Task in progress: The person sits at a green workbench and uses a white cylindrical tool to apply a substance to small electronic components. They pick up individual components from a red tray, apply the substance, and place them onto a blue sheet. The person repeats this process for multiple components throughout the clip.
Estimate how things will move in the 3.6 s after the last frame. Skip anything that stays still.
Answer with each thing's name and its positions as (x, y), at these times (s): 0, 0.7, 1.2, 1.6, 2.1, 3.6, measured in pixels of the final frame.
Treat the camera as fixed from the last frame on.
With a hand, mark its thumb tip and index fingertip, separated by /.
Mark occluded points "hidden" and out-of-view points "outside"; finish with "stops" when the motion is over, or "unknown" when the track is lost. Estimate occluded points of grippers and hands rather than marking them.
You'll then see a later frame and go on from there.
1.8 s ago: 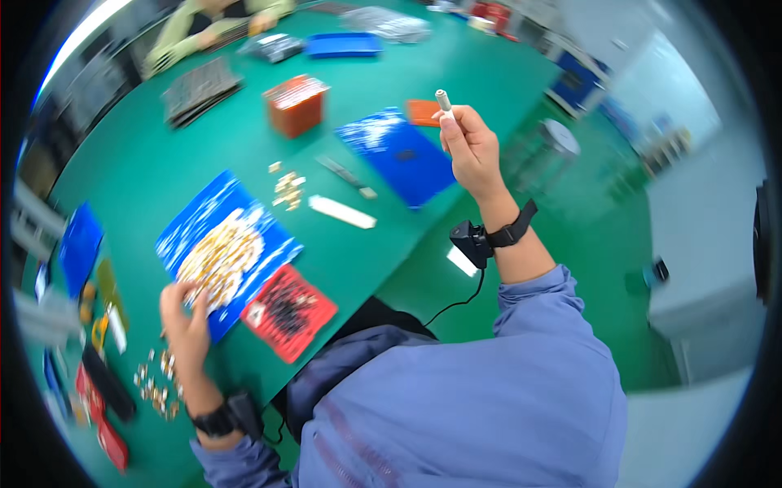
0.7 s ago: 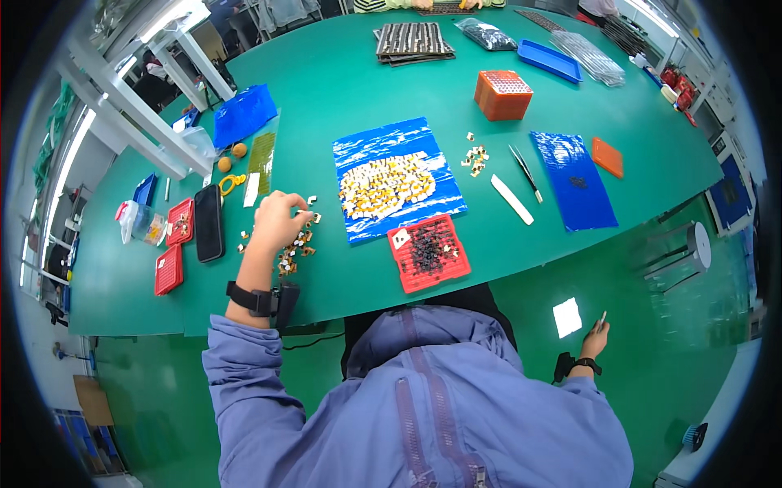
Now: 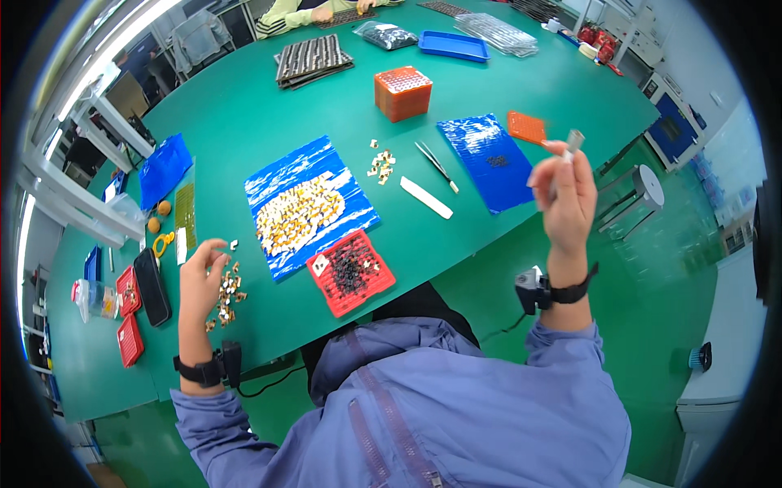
white cylindrical pen-like tool: (569, 151) (333, 141) (335, 218) (344, 225) (345, 227) (338, 235)
small gold and white camera component: hidden hidden (312, 224) (320, 231) (324, 235) (320, 247)
left hand: (223, 258)/(221, 251) (265, 232)/(274, 224) (306, 224)/(305, 219) (313, 230)/(311, 230) (317, 232)/(316, 234) (313, 244)/(310, 243)
right hand: (564, 158)/(546, 142) (339, 152)/(339, 165) (341, 208)/(343, 224) (351, 219)/(347, 222) (353, 225)/(352, 227) (346, 226)/(349, 231)

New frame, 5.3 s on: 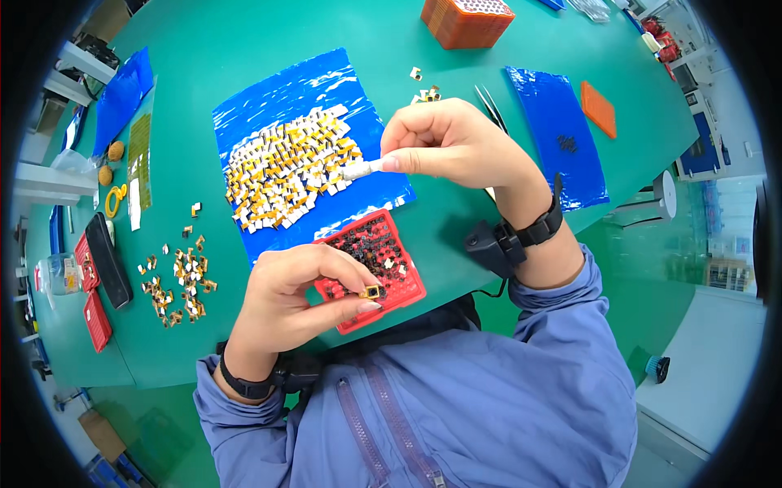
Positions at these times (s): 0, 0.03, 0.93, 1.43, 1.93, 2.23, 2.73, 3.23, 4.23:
white cylindrical pen-like tool: (370, 167) (371, 167) (481, 186) (480, 180) (468, 326) (449, 329) (440, 329) (443, 328) (444, 336)
flat white-wrapped blade: (490, 193) (490, 193) (478, 167) (476, 165) (395, 279) (383, 282) (375, 280) (379, 278) (381, 291)
small gold and white camera component: (371, 292) (372, 292) (353, 248) (326, 261) (337, 261) (336, 263) (336, 264) (343, 267) (341, 287)
left hand: (368, 306)/(359, 292) (369, 306)/(358, 293) (350, 265)/(349, 243) (336, 267)/(327, 235) (343, 274)/(337, 255) (341, 275)/(337, 250) (337, 275)/(333, 248) (342, 278)/(330, 252) (341, 301)/(322, 280)
right hand: (386, 169)/(390, 166) (386, 170)/(390, 166) (481, 186)/(489, 167) (490, 182)/(496, 171) (427, 301)/(411, 279) (413, 303)/(396, 282) (414, 300)/(387, 281) (417, 299)/(393, 278) (417, 305)/(398, 292)

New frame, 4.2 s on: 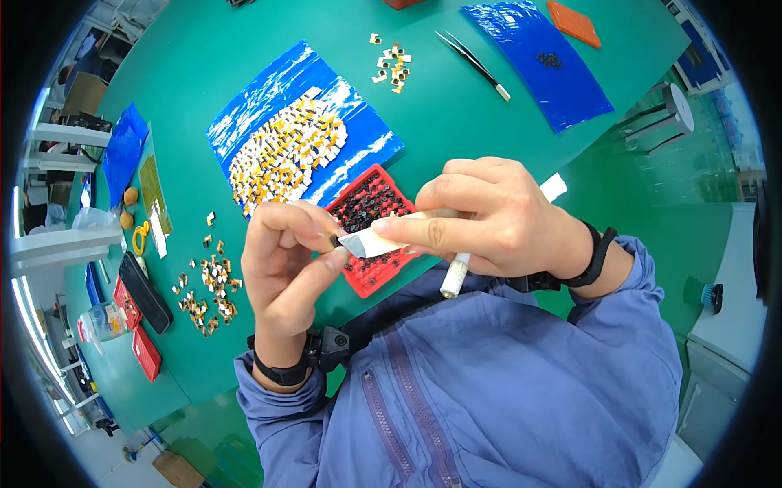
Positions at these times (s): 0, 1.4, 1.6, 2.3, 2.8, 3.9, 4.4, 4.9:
left hand: (341, 256)/(312, 235) (325, 265)/(309, 237) (325, 265)/(307, 239) (334, 264)/(313, 243) (337, 263)/(316, 241) (326, 266)/(319, 238) (336, 261)/(322, 240) (333, 255)/(325, 228)

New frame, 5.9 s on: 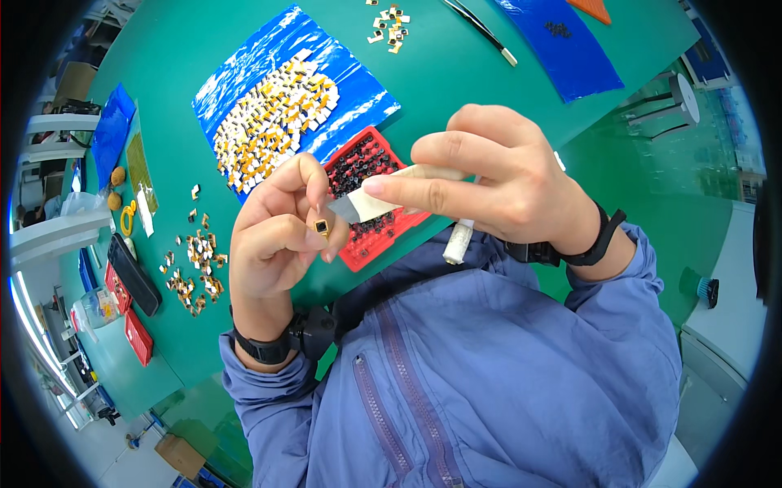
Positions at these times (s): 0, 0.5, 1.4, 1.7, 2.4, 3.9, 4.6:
white cylindrical pen-like tool: (459, 239) (452, 251) (489, 207) (494, 111) (418, 241) (396, 34) (390, 57)
flat white-wrapped blade: (375, 198) (368, 210) (414, 161) (465, 75) (479, 86) stops
small gold and white camera component: (321, 227) (322, 224) (322, 191) (333, 187) (321, 208) (349, 246) (347, 250)
left hand: (309, 240)/(311, 200) (304, 235)/(309, 190) (325, 201)/(323, 181) (330, 196)/(332, 172) (313, 217)/(302, 184) (349, 266)/(331, 255) (345, 267)/(325, 255)
right hand: (431, 196)/(386, 187) (422, 210)/(381, 204) (457, 175)/(433, 146) (483, 98)/(470, 59) (391, 215)/(341, 191) (360, 59)/(369, 55) (371, 72)/(366, 61)

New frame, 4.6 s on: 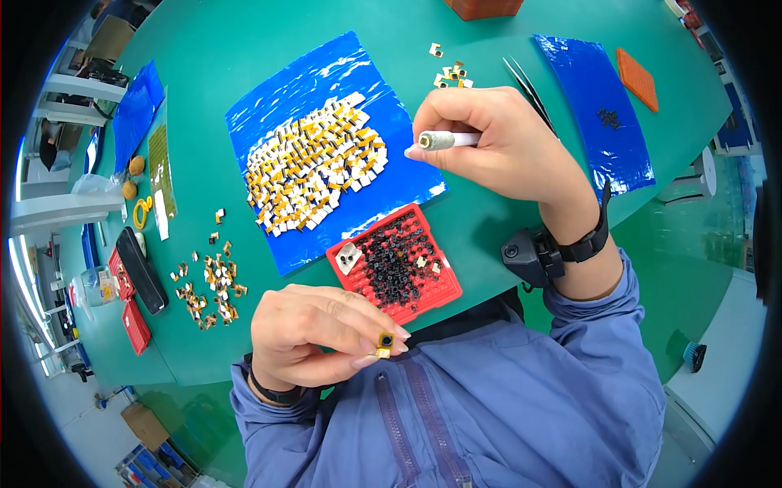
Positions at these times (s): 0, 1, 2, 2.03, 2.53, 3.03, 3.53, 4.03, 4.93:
white cylindrical pen-like tool: (452, 140) (448, 139) (453, 124) (452, 124) (452, 124) (455, 121) (442, 135) (437, 145) (419, 203)
small gold and white camera component: (385, 344) (385, 343) (309, 221) (308, 221) (306, 221) (304, 220) hidden hidden hidden
left hand: (379, 355)/(366, 349) (376, 344)/(364, 344) (299, 223)/(289, 219) (299, 222)/(289, 218) (296, 220)/(286, 218) (295, 217)/(284, 218) (206, 246)/(196, 247) (215, 269)/(209, 273) (265, 304)/(257, 288)
right hand: (430, 153)/(427, 137) (420, 152)/(430, 140) (424, 136)/(436, 128) (425, 136)/(436, 128) (426, 139)/(436, 126) (430, 137)/(438, 125) (431, 155)/(436, 138) (433, 162)/(439, 152) (416, 220)/(407, 208)

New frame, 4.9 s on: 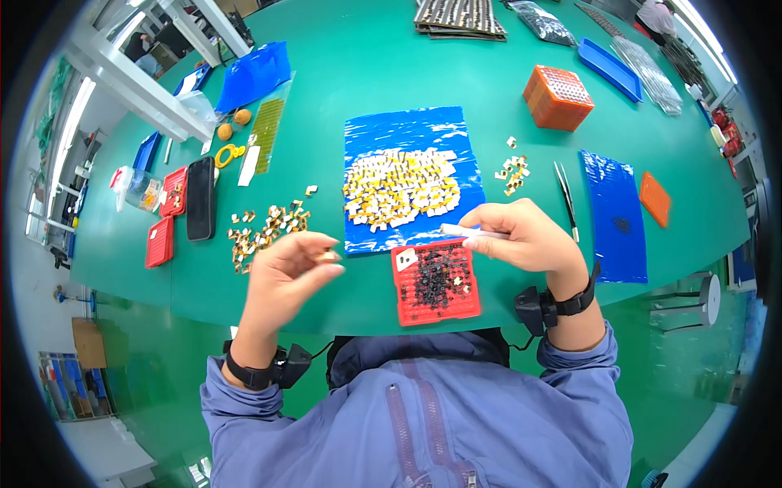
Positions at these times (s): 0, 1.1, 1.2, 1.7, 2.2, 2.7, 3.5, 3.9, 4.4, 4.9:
white cylindrical pen-like tool: (474, 233) (452, 250) (452, 251) (448, 251) (451, 255) (452, 263) (479, 240) stops
small gold and white camera component: (329, 256) (422, 251) (421, 252) (421, 252) (422, 259) (427, 269) (427, 290) (422, 291) (392, 243) (371, 227)
left hand: (332, 261)/(333, 246) (414, 248)/(411, 243) (415, 248)/(411, 243) (416, 245)/(408, 244) (416, 252)/(408, 248) (422, 265)/(414, 259) (422, 299)/(420, 285) (418, 301)/(415, 285) (386, 243)/(383, 238) (363, 227)/(359, 222)
right hand: (469, 242)/(464, 235) (460, 258)/(463, 253) (460, 258)/(463, 253) (459, 257)/(461, 252) (464, 258)/(466, 249) (467, 271)/(467, 263) (477, 253)/(482, 239) stops

